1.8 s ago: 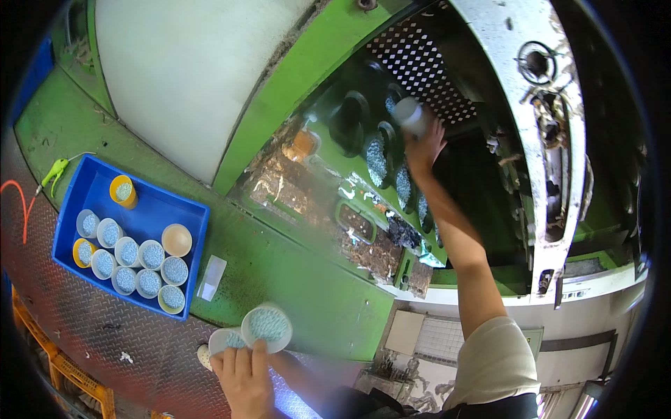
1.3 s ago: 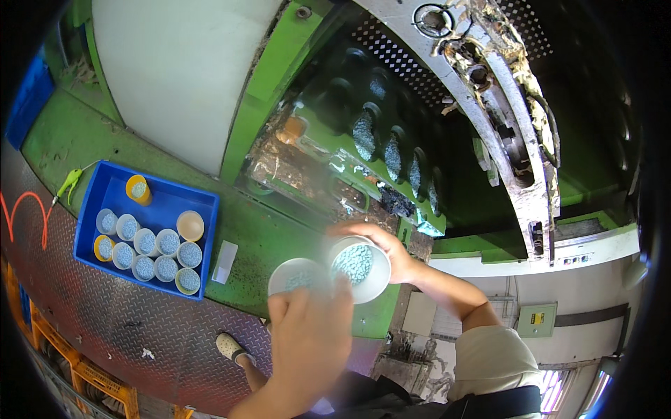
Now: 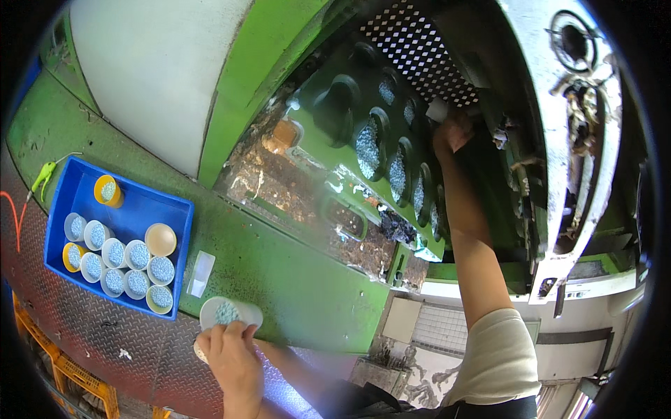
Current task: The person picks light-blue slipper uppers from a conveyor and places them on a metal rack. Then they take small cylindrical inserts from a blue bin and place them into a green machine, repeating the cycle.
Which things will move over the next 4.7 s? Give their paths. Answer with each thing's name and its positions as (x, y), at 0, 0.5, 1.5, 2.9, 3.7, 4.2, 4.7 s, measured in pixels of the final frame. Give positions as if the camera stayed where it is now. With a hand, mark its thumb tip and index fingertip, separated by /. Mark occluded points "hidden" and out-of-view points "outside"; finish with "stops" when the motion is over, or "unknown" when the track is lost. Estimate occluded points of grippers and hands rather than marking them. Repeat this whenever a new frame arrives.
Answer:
white plastic cup stack: (439, 110) (370, 286) (448, 153) (258, 303) (389, 299) (453, 188) (453, 164)
white plastic pellet cup: (230, 315) (420, 304) (445, 146) (257, 300) hidden hidden hidden
yellow plastic cup: (108, 191) (108, 191) (108, 191) (107, 191) (403, 286) (459, 160) (446, 155)
left hand: (244, 329)/(238, 322) (439, 339)/(458, 321) (232, 338)/(215, 325) (112, 203)/(112, 199) (365, 372)/(384, 348) (283, 370)/(272, 355) (271, 360)/(260, 345)
right hand: (442, 114)/(449, 104) (369, 293)/(376, 257) (443, 166)/(459, 149) (249, 330)/(265, 277) (354, 314)/(391, 262) (444, 184)/(463, 174) (443, 169)/(460, 154)

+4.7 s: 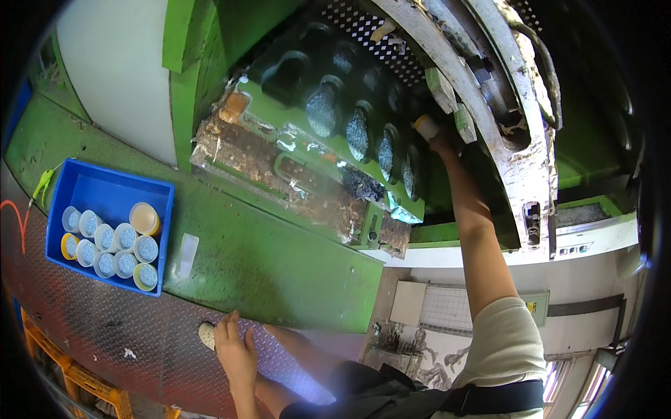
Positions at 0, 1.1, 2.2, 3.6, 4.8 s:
white plastic cup stack: (429, 129) (423, 112) (368, 58) outside (151, 216)
yellow plastic cup: (421, 122) (416, 107) (355, 53) (223, 406) (180, 213)
left hand: (250, 333)/(238, 316) (254, 355)/(240, 342) (238, 351)/(224, 339) outside/(227, 415) unknown
right hand: (419, 135)/(435, 118) (419, 119)/(431, 100) (381, 70)/(379, 49) (559, 240)/(566, 241) (179, 213)/(176, 207)

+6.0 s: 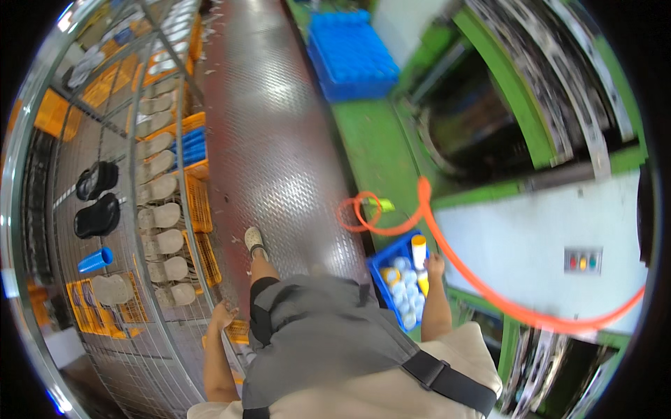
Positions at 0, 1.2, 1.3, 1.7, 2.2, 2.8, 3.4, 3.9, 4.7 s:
left hand: (238, 307)/(228, 298) (177, 98)/(176, 102) (182, 77)/(181, 81) outside outside outside outside outside outside
right hand: (429, 255)/(432, 253) outside outside outside outside outside outside outside outside

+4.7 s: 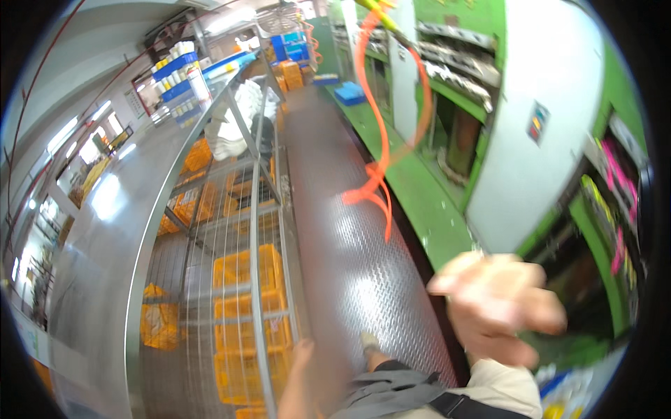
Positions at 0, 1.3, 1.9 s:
left hand: (314, 346)/(308, 343) (283, 158)/(282, 161) (282, 96)/(281, 98)
right hand: (488, 353)/(484, 323) (300, 95)/(300, 94) (295, 82)/(294, 84)

